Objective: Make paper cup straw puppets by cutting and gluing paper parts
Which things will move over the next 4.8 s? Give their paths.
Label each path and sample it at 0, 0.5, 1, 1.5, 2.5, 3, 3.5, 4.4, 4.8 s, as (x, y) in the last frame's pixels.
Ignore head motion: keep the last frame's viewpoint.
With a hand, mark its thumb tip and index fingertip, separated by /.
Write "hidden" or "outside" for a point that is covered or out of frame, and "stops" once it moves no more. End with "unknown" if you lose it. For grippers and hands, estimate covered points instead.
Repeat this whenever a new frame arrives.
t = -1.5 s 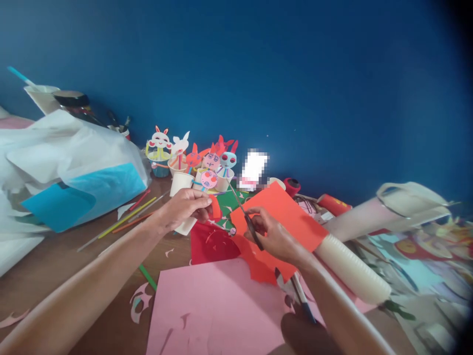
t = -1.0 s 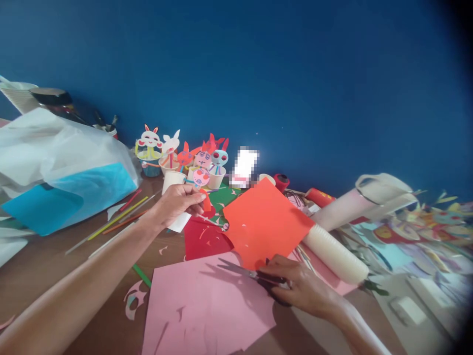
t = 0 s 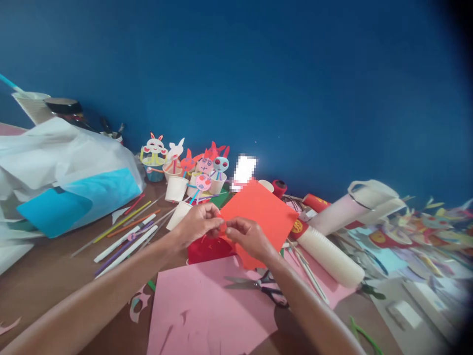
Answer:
small red paper cutout: (222, 226) (230, 230) (240, 232) (231, 238) (235, 234) (232, 232) (248, 222) (241, 228) (231, 238)
paper cup puppet with round pink face: (180, 216) (180, 216) (180, 216) (185, 217) (189, 225) (164, 196) (202, 193) (232, 217) (220, 227)
left hand: (227, 220)/(220, 219) (227, 222)/(218, 237) (196, 208)/(195, 222) (190, 209)/(183, 190) (197, 216)/(191, 192) (175, 189)/(166, 168) (210, 188)/(196, 166) (212, 177)/(221, 182) (214, 182)/(219, 184)
right hand: (229, 229)/(227, 232) (236, 230)/(237, 237) (239, 232)/(238, 235) (231, 242)/(227, 244) (234, 236)/(232, 243) (239, 235)/(234, 234) (246, 226)/(242, 229) (238, 233)/(234, 236) (227, 246)/(222, 247)

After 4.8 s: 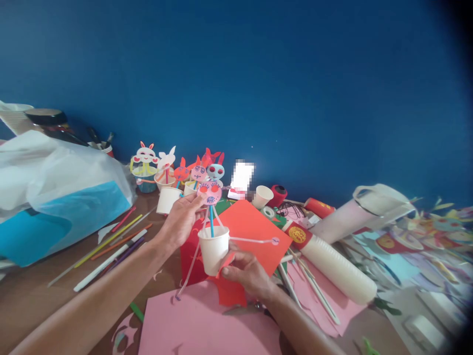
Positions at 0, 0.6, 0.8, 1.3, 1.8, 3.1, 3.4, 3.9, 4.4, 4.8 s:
small red paper cutout: (228, 260) (254, 315) (268, 346) (261, 207) (250, 209) (253, 222) (221, 246) hidden hidden hidden
paper cup puppet with round pink face: (214, 249) (205, 264) (204, 267) (209, 295) (206, 298) (202, 249) (199, 231) (200, 228) (204, 231) (219, 223)
left hand: (207, 195)/(213, 196) (209, 200)/(213, 202) (212, 204)/(216, 203) (233, 225)/(234, 230) (233, 226)/(234, 231) (200, 194)/(200, 191) (187, 185)/(186, 183) (183, 185)/(182, 182) (188, 187)/(186, 185) (194, 190)/(197, 188)
right hand: (223, 271)/(217, 272) outside (268, 344)/(256, 351) (256, 210)/(253, 213) (249, 213)/(247, 217) (250, 226)/(251, 224) (223, 249)/(223, 249) (228, 227)/(220, 235) (213, 244)/(210, 233) (223, 234)/(220, 238)

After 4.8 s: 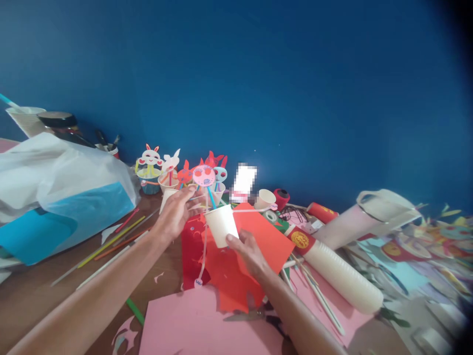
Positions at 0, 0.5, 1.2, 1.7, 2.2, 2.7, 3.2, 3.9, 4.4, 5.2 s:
paper cup puppet with round pink face: (222, 226) (234, 220) (230, 226) (232, 223) (238, 216) (234, 219) (228, 221) (228, 219) (231, 231) (228, 236)
left hand: (198, 192)/(200, 190) (218, 217)/(217, 219) (213, 224)/(210, 225) (215, 220)/(208, 225) (219, 217)/(222, 212) (218, 211)/(215, 220) (216, 210)/(213, 205) (214, 210)/(212, 206) (216, 216)/(217, 213) (218, 218)/(220, 216)
right hand: (225, 237)/(222, 241) (238, 230)/(233, 230) (235, 236)/(230, 236) (237, 234)/(231, 233) (242, 226)/(234, 227) (238, 229)/(230, 232) (231, 231)/(226, 232) (243, 223)/(233, 217) unknown

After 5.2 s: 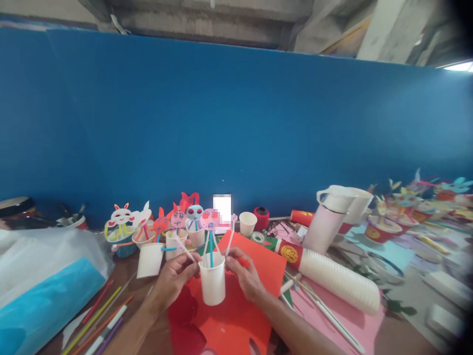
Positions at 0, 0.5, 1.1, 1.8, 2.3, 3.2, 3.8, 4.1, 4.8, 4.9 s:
left hand: (199, 264)/(202, 260) (197, 259)/(202, 258) (197, 260)/(201, 251) (195, 260)/(197, 250) (196, 261)/(198, 250) (195, 265)/(197, 253) (197, 264)/(198, 256) (199, 258)/(198, 267) (197, 257)/(200, 264) (197, 258)/(200, 264)
right hand: (228, 257)/(224, 258) (226, 259)/(223, 261) (223, 262)/(219, 263) (220, 258)/(217, 259) (219, 259)/(215, 261) (219, 264)/(215, 265) (220, 262)/(217, 264) stops

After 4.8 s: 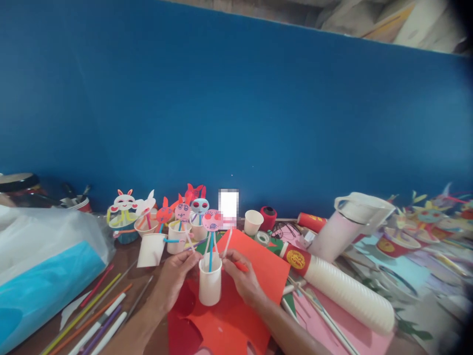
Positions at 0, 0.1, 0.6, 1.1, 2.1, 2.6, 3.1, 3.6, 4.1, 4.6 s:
small red paper cutout: (241, 265) (241, 264) (244, 265) (245, 266) (245, 266) (245, 265) (245, 264) (243, 260) (232, 265) (219, 271)
paper cup puppet with round pink face: (211, 281) (210, 281) (215, 279) (212, 277) (212, 278) (211, 275) (212, 274) (210, 273) (214, 271) (214, 269)
left hand: (200, 254)/(202, 260) (200, 254)/(202, 260) (204, 256)/(202, 264) (199, 253)/(202, 256) (197, 253)/(199, 253) (196, 253)/(199, 249) unknown
right hand: (225, 259)/(221, 260) (225, 259)/(221, 260) (228, 257)/(223, 258) (228, 258)/(222, 258) (229, 257)/(224, 257) (228, 256)/(224, 256) (230, 253)/(224, 257) (230, 255)/(227, 265) (231, 294)/(238, 296) (223, 285)/(210, 281)

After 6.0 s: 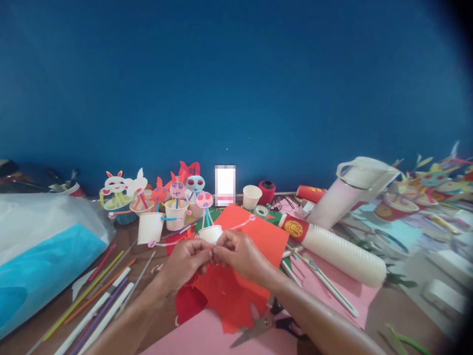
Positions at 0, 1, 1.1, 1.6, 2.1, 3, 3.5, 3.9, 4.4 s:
small red paper cutout: (211, 250) (203, 241) (201, 240) (200, 236) (198, 233) (205, 237) (155, 228) (110, 227) (126, 223)
paper cup puppet with round pink face: (211, 238) (213, 246) (212, 245) (214, 245) (214, 244) (217, 248) (178, 234) (148, 228) (160, 227)
large orange-red paper sheet: (241, 268) (241, 268) (241, 268) (241, 268) (241, 268) (241, 268) (237, 269) (227, 272) (199, 336)
left hand: (215, 252)/(216, 260) (203, 239)/(205, 244) (203, 237)/(204, 242) (202, 237)/(203, 241) (200, 235)/(200, 239) (210, 238)/(214, 237) (164, 234)/(169, 230) (123, 226)/(130, 221) (134, 225)/(140, 218)
right hand: (218, 250)/(218, 254) (228, 231)/(226, 237) (233, 232)/(231, 238) (293, 232)/(288, 235) (300, 257)/(297, 263) (286, 265)/(281, 263) (280, 263)/(282, 270) (273, 258)/(280, 268) (264, 301)/(264, 308)

